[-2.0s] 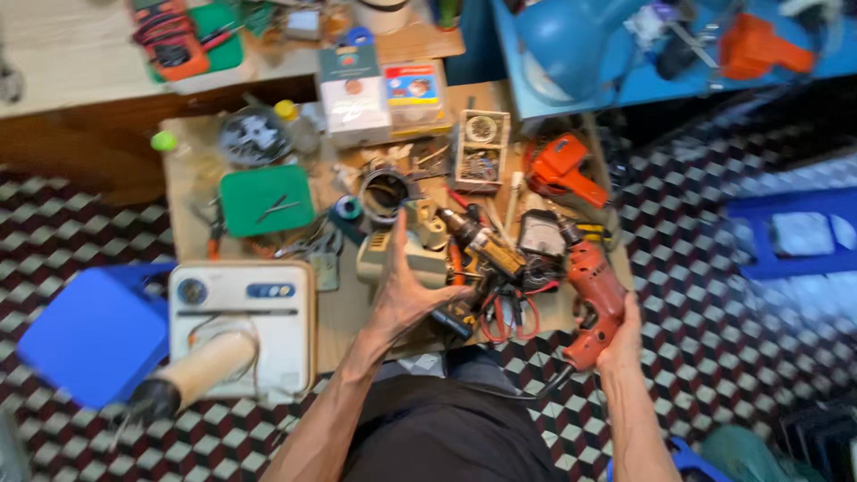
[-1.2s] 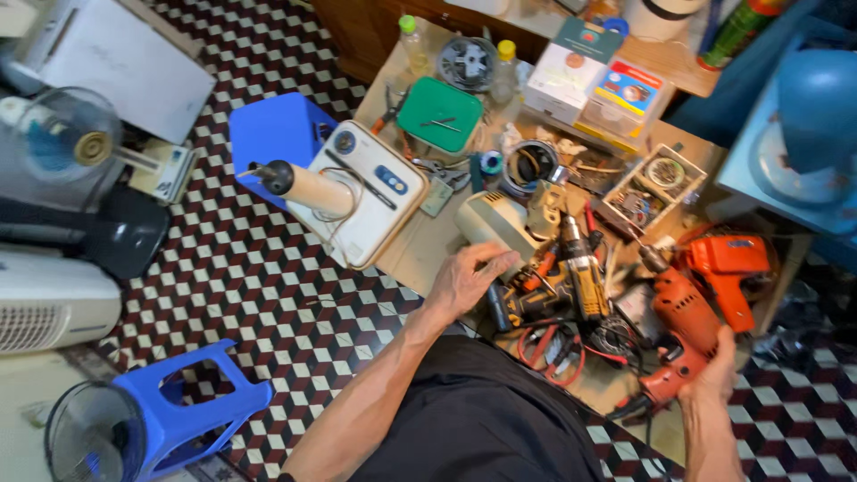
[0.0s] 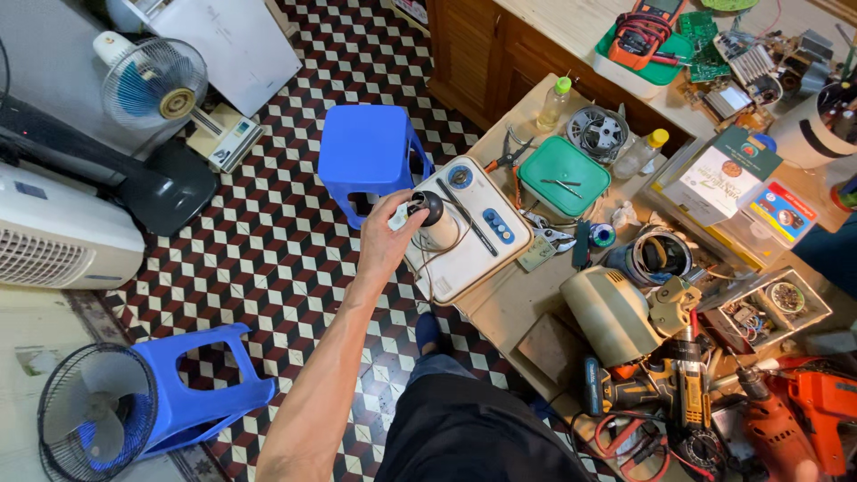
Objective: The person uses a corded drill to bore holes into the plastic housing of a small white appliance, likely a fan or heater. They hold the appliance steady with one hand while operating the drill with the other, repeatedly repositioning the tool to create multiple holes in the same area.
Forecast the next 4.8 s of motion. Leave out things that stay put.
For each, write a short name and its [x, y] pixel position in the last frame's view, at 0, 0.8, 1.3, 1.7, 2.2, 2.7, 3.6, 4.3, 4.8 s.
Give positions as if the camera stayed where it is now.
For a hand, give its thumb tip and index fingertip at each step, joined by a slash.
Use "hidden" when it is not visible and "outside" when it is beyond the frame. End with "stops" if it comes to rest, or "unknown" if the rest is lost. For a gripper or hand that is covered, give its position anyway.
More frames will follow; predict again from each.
orange-red corded drill: [777, 435] [745, 428] stops
white fan base with column: [459, 228] [438, 221] [421, 222] [424, 226] [423, 224] [447, 207] [463, 200] [469, 204] [472, 191]
left hand: [425, 212]/[414, 193] [442, 219]/[431, 200] [438, 222]/[433, 201] [441, 229]/[435, 208] [430, 232]/[427, 215] [400, 225]/[401, 215] [387, 216]/[392, 209] [371, 231]/[369, 222] [361, 239]/[357, 229]
right hand: [744, 433]/[743, 431] [424, 227]/[440, 197] [443, 197]/[448, 188] [452, 198]/[456, 185] [435, 220]/[440, 195] [434, 256]/[433, 207] [405, 245]/[418, 199] [415, 256]/[428, 218] [396, 265]/[402, 248]

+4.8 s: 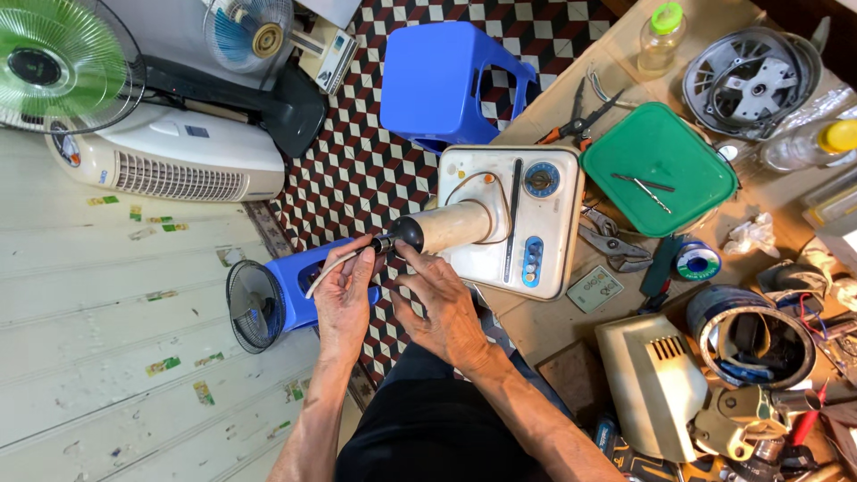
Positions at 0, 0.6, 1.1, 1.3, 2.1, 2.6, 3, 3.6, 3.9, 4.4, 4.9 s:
white fan base with column: [508, 220] [504, 221] [513, 222] [514, 224] [529, 241] [520, 229] [526, 234] [520, 228] [519, 226] [522, 224] [513, 227]
left hand: [369, 257]/[370, 243] [363, 253]/[366, 241] [371, 251]/[373, 241] [371, 252]/[376, 242] [405, 243]/[419, 229] [410, 252]/[422, 231] [417, 250]/[426, 237] [419, 252]/[419, 242] [413, 250]/[410, 239] [422, 250]/[421, 241] [412, 270]/[412, 222]
right hand: [396, 298]/[402, 283] [392, 304]/[395, 287] [402, 310]/[403, 291] [418, 300]/[419, 285] [393, 251]/[403, 225] [436, 251]/[450, 235] [436, 272]/[454, 259] [418, 271]/[439, 258] stops

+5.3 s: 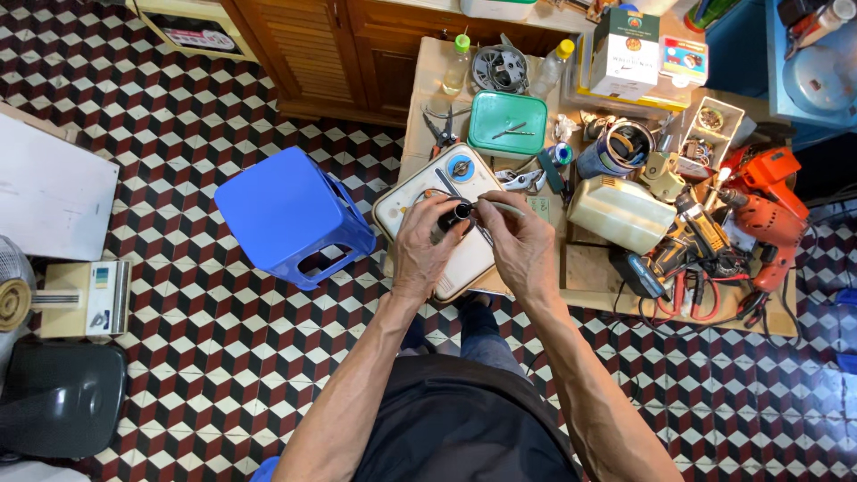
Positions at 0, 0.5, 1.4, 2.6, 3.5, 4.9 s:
orange-red corded drill: [773, 225] [773, 225] [773, 225] [789, 228] [851, 255] [808, 242]
beige fan motor head: [621, 214] [621, 214] [621, 214] [645, 199] [710, 184] [664, 208]
left hand: [466, 228]/[455, 203] [470, 226]/[449, 186] [474, 245]/[441, 206] [603, 186]/[588, 199] [667, 179]/[626, 182] [615, 202]/[582, 205]
right hand: [483, 206]/[480, 198] [456, 210]/[457, 191] [498, 238]/[514, 199] [809, 248]/[789, 247] outside/[834, 281] [790, 269]/[787, 267]

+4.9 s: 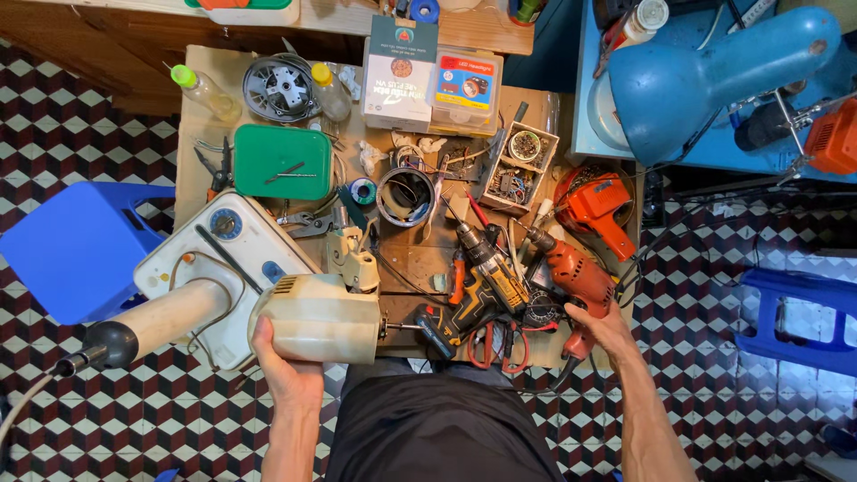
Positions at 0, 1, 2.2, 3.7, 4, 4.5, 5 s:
orange-red corded drill: [583, 281] [583, 286] [619, 296] [505, 290] [482, 256] [450, 230] [448, 225]
beige fan motor head: [321, 319] [332, 306] [395, 305] [362, 321] [361, 319] [338, 293] [342, 283]
open round metal can: [406, 195] [426, 254] [420, 250] stops
left hand: [260, 322]/[275, 298] [285, 297]/[300, 278] [360, 283]/[328, 273] [382, 303]/[328, 289] [392, 323]/[340, 285] stops
right hand: [569, 305]/[586, 292] [424, 285]/[415, 212] [638, 325]/[631, 307] [503, 322]/[534, 269] [482, 282]/[509, 230] [463, 259]/[491, 223] [454, 256]/[487, 218]

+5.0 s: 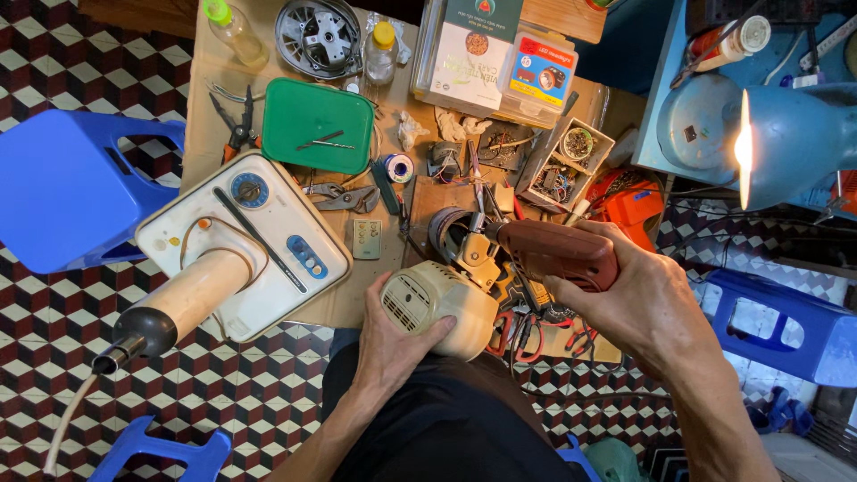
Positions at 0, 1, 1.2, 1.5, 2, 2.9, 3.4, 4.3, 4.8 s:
orange-red corded drill: [562, 254] [558, 254] [562, 252] [555, 252] [559, 250] [571, 267] [555, 253] [559, 231] [558, 230]
beige fan motor head: [441, 308] [447, 316] [448, 313] [450, 317] [453, 317] [481, 325] [484, 329] stops
left hand: [449, 323]/[384, 273] [440, 260]/[423, 282] [463, 254]/[449, 264] [480, 264]/[459, 267] [488, 256]/[458, 267] [497, 257]/[493, 272] [500, 261]/[482, 275] [501, 269]/[480, 276] [500, 271]/[480, 276]
right hand: [546, 278]/[576, 234] [543, 282]/[573, 232] [544, 281]/[574, 232] [541, 280]/[572, 230] [548, 278]/[577, 239] [559, 288]/[580, 250] [548, 280]/[571, 241] [541, 268]/[562, 239] [552, 261]/[562, 233]

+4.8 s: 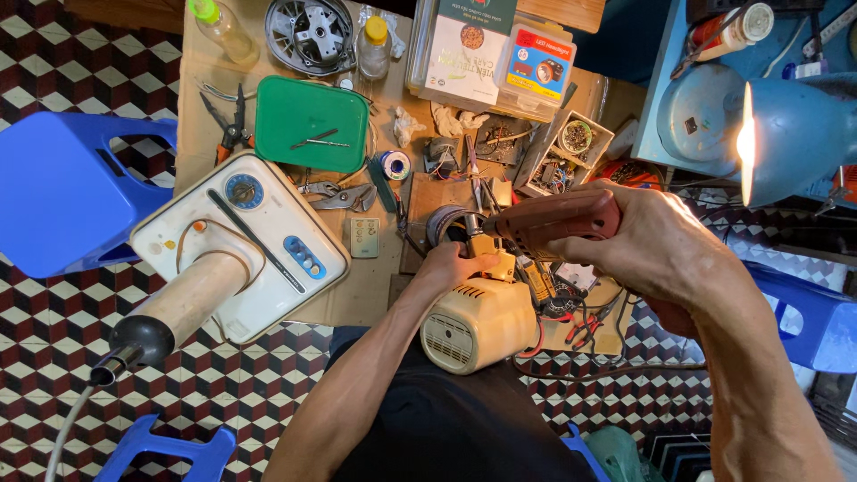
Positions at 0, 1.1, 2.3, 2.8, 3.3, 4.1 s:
orange-red corded drill: [562, 220] [563, 216] [557, 244] [579, 244] [582, 248] [570, 236]
right hand: [554, 250]/[562, 223] [542, 247]/[555, 223] [555, 293]/[579, 230] [582, 276]/[582, 230] [590, 285]/[597, 238] [558, 261]/[573, 231]

